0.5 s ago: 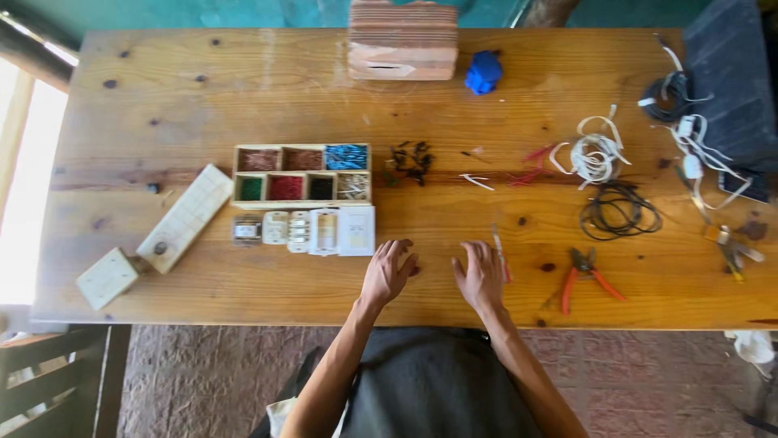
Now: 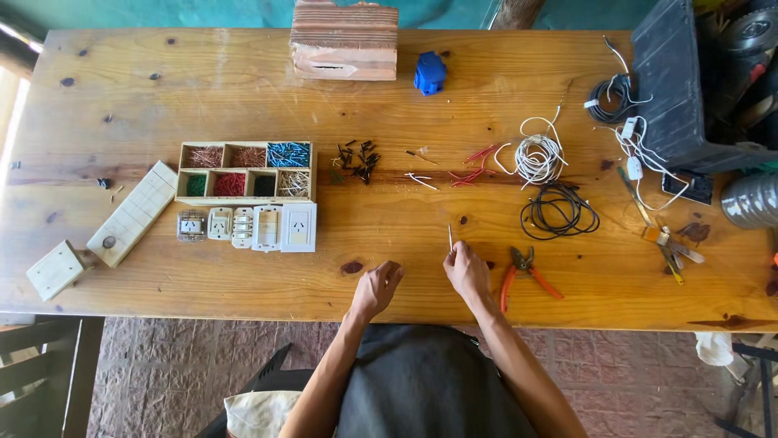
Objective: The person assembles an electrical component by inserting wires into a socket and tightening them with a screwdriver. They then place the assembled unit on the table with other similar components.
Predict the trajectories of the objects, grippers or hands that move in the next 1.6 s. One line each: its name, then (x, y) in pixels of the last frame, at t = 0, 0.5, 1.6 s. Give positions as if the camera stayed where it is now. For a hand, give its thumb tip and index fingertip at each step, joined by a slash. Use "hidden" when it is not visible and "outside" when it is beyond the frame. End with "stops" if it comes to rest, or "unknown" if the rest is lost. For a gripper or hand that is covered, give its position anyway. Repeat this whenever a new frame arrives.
small red-handled screwdriver: (451, 251) (484, 248) (478, 250)
orange-handled cutting pliers: (524, 273) (524, 273) (508, 250)
left hand: (401, 268)/(400, 273) (398, 269)/(398, 273) (433, 263)/(431, 267)
right hand: (450, 257)/(454, 253) (484, 249)/(494, 244) (492, 262)/(511, 236)

